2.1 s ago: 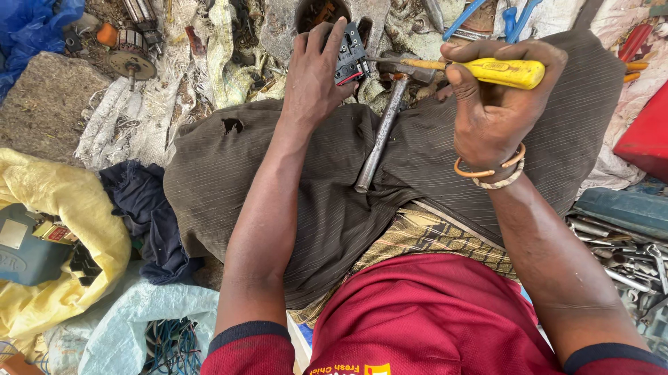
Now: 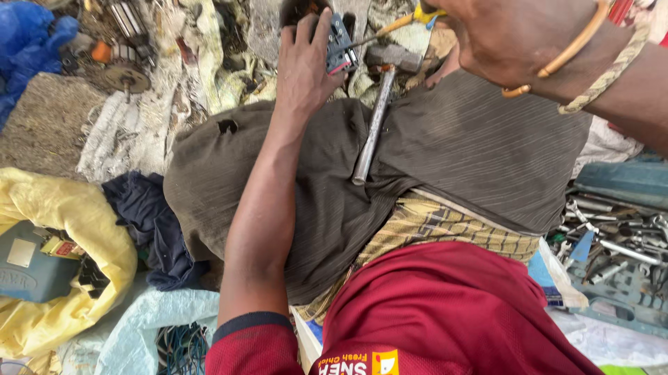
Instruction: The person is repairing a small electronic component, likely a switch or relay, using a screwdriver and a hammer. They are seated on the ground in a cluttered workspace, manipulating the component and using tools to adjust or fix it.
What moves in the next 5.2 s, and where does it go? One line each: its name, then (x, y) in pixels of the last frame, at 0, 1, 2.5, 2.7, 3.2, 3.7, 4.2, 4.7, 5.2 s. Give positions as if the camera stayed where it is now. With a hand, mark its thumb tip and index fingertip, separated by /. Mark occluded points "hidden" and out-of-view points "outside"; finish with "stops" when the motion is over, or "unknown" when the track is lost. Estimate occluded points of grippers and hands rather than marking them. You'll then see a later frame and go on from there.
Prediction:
yellow-handled screwdriver: (420, 15) (421, 14) (457, 33) (456, 38) (452, 37) (508, 51) (389, 114) (421, 79) (481, 21)
black and grey relay with red wire: (338, 46) (340, 51) (339, 59) (333, 52) (327, 38) (328, 38) (326, 40) (330, 39) (335, 36)
left hand: (338, 76)/(324, 10) (341, 80)/(321, 14) (343, 59)/(325, 22) (334, 41)/(308, 23) (336, 37)/(307, 9) (343, 48)/(306, 12) (341, 51)/(307, 13) (340, 53)/(306, 9) (345, 58)/(308, 9)
right hand: (422, 31)/(445, 6) (378, 23)/(410, 8) outside (474, 14)/outside (491, 36)/(512, 21) outside (360, 58)/(363, 65) (424, 39)/(420, 22) (534, 20)/(511, 20)

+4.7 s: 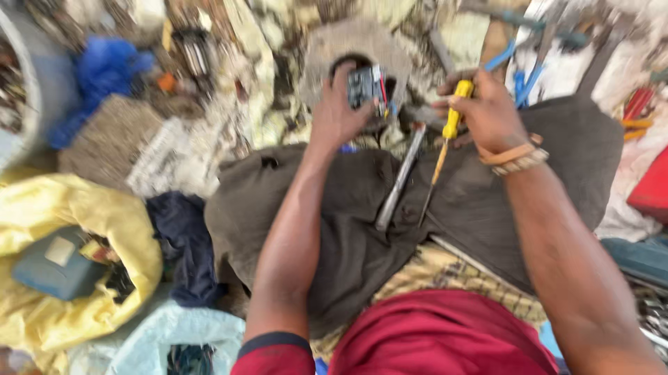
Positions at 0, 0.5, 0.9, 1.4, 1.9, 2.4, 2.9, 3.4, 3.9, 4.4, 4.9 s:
yellow-handled screwdriver: (448, 135) (510, 95) (503, 130) (476, 150) (470, 142) (465, 109) (440, 112) (452, 95) (431, 94) (422, 87) (425, 89)
black and grey relay with red wire: (366, 90) (372, 87) (378, 92) (376, 93) (370, 95) (373, 96) (383, 97) (381, 92) (373, 95) (368, 97) (368, 98)
left hand: (374, 103)/(349, 62) (378, 107)/(350, 61) (388, 124)/(361, 64) (388, 126)/(363, 67) (384, 126)/(358, 69) (384, 125)/(359, 68) (391, 123)/(367, 65) (389, 118)/(364, 60) (373, 125)/(355, 61) (372, 128)/(355, 62) (371, 131)/(354, 65)
right hand: (454, 101)/(451, 85) (559, 102)/(538, 97) (524, 147)/(531, 129) (490, 163)/(493, 147) (494, 168)/(482, 146) (479, 118)/(474, 108) (490, 131)/(443, 109) (460, 103)/(483, 77) (465, 119)/(450, 97) (411, 99)/(421, 68) (393, 104)/(407, 81)

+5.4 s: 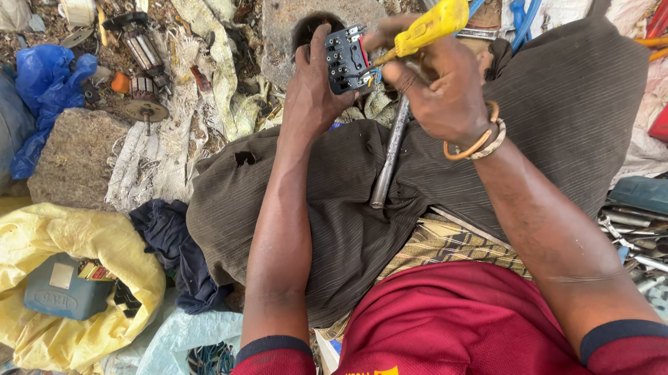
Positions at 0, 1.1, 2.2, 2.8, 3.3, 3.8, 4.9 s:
yellow-handled screwdriver: (401, 47) (436, 108) (454, 85) (433, 85) (429, 42) (433, 64) (434, 64)
black and grey relay with red wire: (348, 60) (350, 59) (354, 58) (363, 58) (362, 47) (359, 47) (357, 51)
left hand: (356, 97)/(325, 24) (369, 90)/(325, 24) (367, 87)/(330, 21) (365, 83)/(333, 26) (369, 77)/(335, 15) (362, 80)/(330, 14) (364, 83)/(330, 18)
right hand: (378, 74)/(386, 29) (453, 123)/(468, 111) (484, 109)/(500, 69) (456, 95)/(469, 84) (457, 50)/(470, 34) (453, 69)/(472, 53) (390, 69)/(406, 40)

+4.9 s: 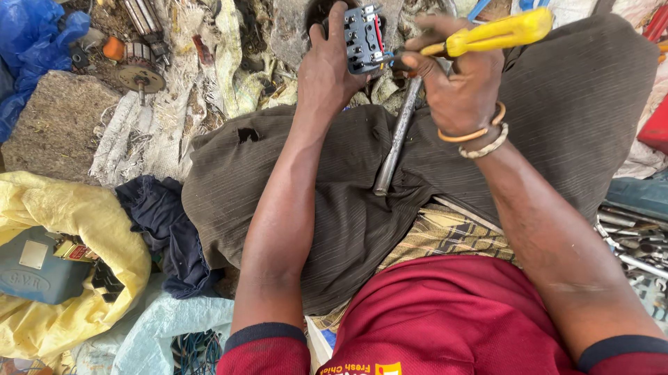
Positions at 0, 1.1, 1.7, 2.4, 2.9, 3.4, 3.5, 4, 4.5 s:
yellow-handled screwdriver: (453, 46) (449, 30) (446, 30) (433, 123) (414, 50) stops
black and grey relay with red wire: (363, 40) (361, 41) (363, 40) (364, 40) (434, 73) (400, 90) (398, 87) (345, 72) (388, 87)
left hand: (367, 74)/(339, 2) (366, 74)/(338, 3) (365, 75)/outside (365, 76)/(342, 2) (392, 98)/(447, 72) (381, 120)/(430, 121) (377, 118)/(407, 114) (365, 106)/(302, 61) (372, 117)/(396, 99)
right hand: (402, 53)/(421, 24) (407, 48)/(419, 12) (405, 51)/(411, 17) (418, 113)/(413, 106) (448, 36)/(392, 50) (419, 48)/(381, 58) (418, 46)/(382, 54) (406, 56)/(400, 64) (428, 50)/(398, 61)

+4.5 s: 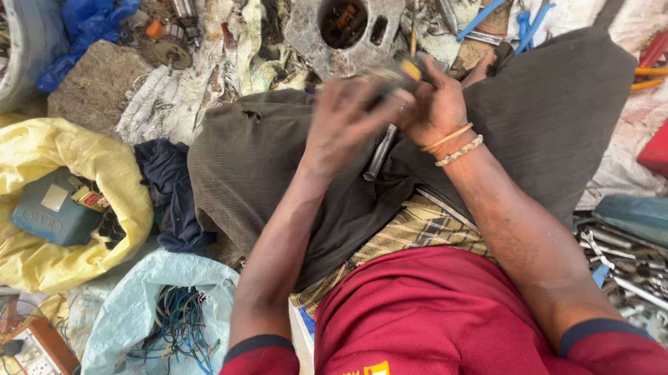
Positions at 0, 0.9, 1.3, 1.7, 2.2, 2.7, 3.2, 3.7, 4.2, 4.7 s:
black and grey relay with red wire: (388, 83) (365, 20) (372, 35) (373, 54) (368, 47) (351, 34) (349, 26) (373, 60) (375, 61) (364, 53)
left hand: (373, 113)/(392, 92) (359, 57)/(310, 32) (373, 70)/(335, 21) (375, 94)/(336, 31) (369, 75)/(332, 37) (363, 75)/(349, 35) (349, 36)/(329, 9) (360, 69)/(353, 54) (361, 68)/(350, 49) (354, 64)/(341, 51)
right hand: (431, 57)/(404, 66) (343, 108)/(297, 65) (490, 29)/(480, 23) (429, 71)/(419, 59) (406, 76)/(416, 45) (436, 69)/(434, 65) (429, 74)/(425, 73) (393, 89)/(398, 55) (388, 94)/(400, 52) (422, 63)/(409, 53)

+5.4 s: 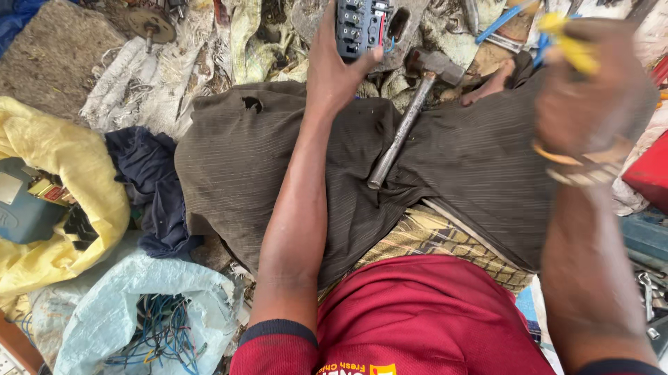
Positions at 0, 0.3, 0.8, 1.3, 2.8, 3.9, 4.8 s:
yellow-handled screwdriver: (553, 27) (526, 85) (484, 98) (482, 92) (437, 46) (455, 45) (434, 136)
black and grey relay with red wire: (361, 27) (378, 36) (378, 38) (378, 37) (379, 37) (381, 38) (446, 63)
left hand: (382, 52)/(329, 2) (379, 74)/(356, 7) (382, 79)/(359, 6) (382, 77)/(359, 7) (382, 74)/(351, 5) (385, 77)/(352, 1) (414, 102)/(455, 78)
right hand: (553, 67)/(569, 41) (564, 103)/(586, 86) (506, 117)/(524, 108) (501, 110)/(519, 102) (424, 64)/(442, 41) (408, 60)/(426, 36) (470, 52)/(427, 46)

